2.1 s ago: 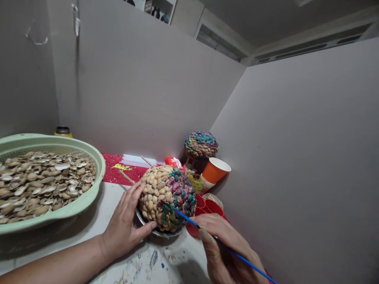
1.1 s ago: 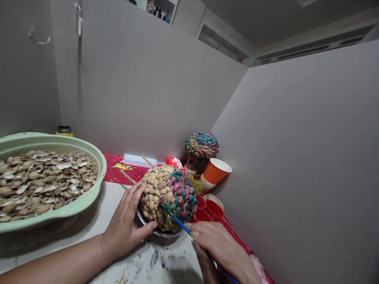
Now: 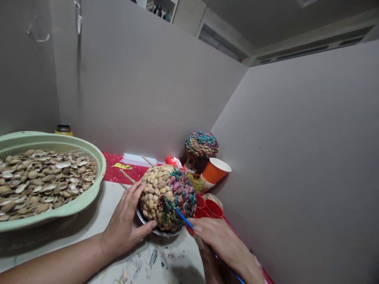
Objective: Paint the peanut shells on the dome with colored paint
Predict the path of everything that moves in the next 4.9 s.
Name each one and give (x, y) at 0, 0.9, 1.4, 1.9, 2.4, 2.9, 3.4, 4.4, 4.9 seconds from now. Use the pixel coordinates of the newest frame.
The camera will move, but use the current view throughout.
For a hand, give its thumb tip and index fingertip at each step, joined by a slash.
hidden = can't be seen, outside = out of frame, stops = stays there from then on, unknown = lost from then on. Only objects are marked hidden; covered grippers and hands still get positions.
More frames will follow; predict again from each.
blue paintbrush: (206, 242) (210, 251) (230, 246) (216, 251) (214, 247) (211, 248) (204, 240) (205, 247) (216, 240)
right hand: (201, 240)/(190, 232) (204, 243)/(196, 245) (205, 232)/(199, 232) (201, 238)/(193, 241) (202, 239)/(195, 241) (199, 238)/(192, 239) (197, 234)/(188, 228) (199, 241)/(186, 235) (198, 228)/(193, 225)

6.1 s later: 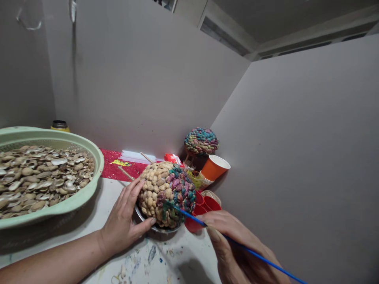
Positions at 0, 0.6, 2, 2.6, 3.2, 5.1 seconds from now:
blue paintbrush: (233, 243) (228, 243) (234, 241) (232, 235) (277, 245) (238, 199)
right hand: (207, 228)/(202, 231) (204, 231)/(199, 234) (206, 227)/(202, 230) (204, 223)/(202, 228) (232, 223)/(231, 229) (236, 195)/(230, 199)

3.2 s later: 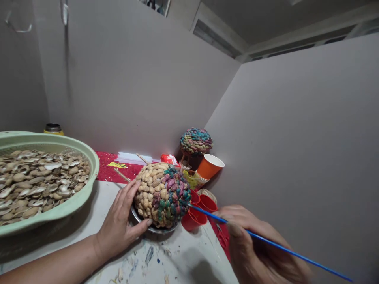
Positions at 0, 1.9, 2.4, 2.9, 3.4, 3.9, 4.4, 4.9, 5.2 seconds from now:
blue paintbrush: (264, 240) (232, 197) (222, 198) (227, 198) (244, 195) (245, 197) (212, 181) (203, 184) (210, 184)
left hand: (145, 215)/(138, 185) (140, 212)/(133, 179) (140, 211)/(133, 179) (142, 212)/(137, 181) (143, 212)/(139, 181) (143, 212)/(138, 183) stops
right hand: (223, 220)/(222, 226) (230, 194)/(224, 197) (218, 198)/(214, 200) (221, 195)/(218, 198) (240, 189)/(241, 195) (245, 192)/(245, 198) (208, 177)/(208, 181) (192, 181)/(193, 184) (199, 182)/(200, 184)

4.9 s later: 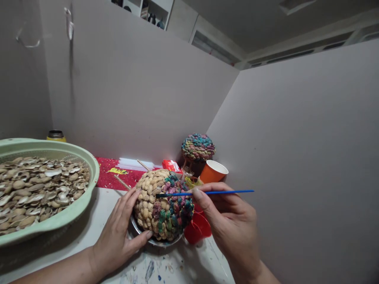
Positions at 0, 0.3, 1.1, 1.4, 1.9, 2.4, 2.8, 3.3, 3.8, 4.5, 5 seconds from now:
blue paintbrush: (205, 193) (213, 193) (220, 198) (212, 202) (227, 210) (234, 248) (223, 246) (223, 253) (221, 254) (223, 247) (233, 235)
right hand: (194, 190)/(195, 193) (201, 191)/(203, 193) (206, 195)/(207, 197) (199, 198)/(199, 200) (205, 207)/(207, 205) (208, 233)/(201, 234) (205, 234)/(197, 237) (206, 238)/(196, 241) (212, 241)/(198, 242) (214, 240)/(201, 237) (208, 224)/(203, 223)

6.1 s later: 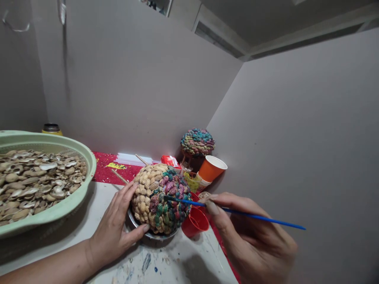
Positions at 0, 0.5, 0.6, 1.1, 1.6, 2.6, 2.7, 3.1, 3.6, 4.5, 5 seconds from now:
blue paintbrush: (234, 212) (239, 212) (239, 216) (232, 216) (229, 216) (206, 214) (201, 211) (219, 211) (220, 211) (216, 215) (216, 207)
right hand: (209, 207)/(212, 203) (210, 206)/(216, 202) (209, 209)/(214, 205) (206, 210)/(208, 207) (203, 209)/(205, 207) (189, 209)/(189, 209) (187, 208)/(186, 207) (196, 205)/(199, 204) (198, 206)/(200, 203) (195, 209)/(192, 206) (196, 204)/(196, 201)

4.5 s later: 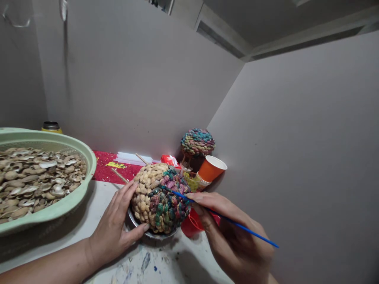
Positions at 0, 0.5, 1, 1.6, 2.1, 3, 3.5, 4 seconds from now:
blue paintbrush: (218, 215) (217, 207) (224, 206) (238, 206) (292, 215) (238, 241) (229, 244) (221, 249)
right hand: (197, 209)/(194, 205) (197, 204)/(197, 200) (202, 202)/(204, 198) (209, 200)/(212, 196) (260, 215)/(274, 207) (207, 226)/(201, 222) (207, 231)/(198, 230) (205, 233)/(193, 233)

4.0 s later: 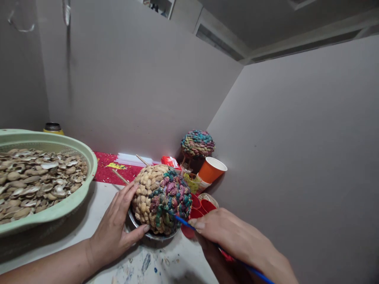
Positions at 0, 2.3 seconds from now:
blue paintbrush: (220, 248) (248, 238)
right hand: (204, 233)/(193, 233) (211, 219)/(209, 229)

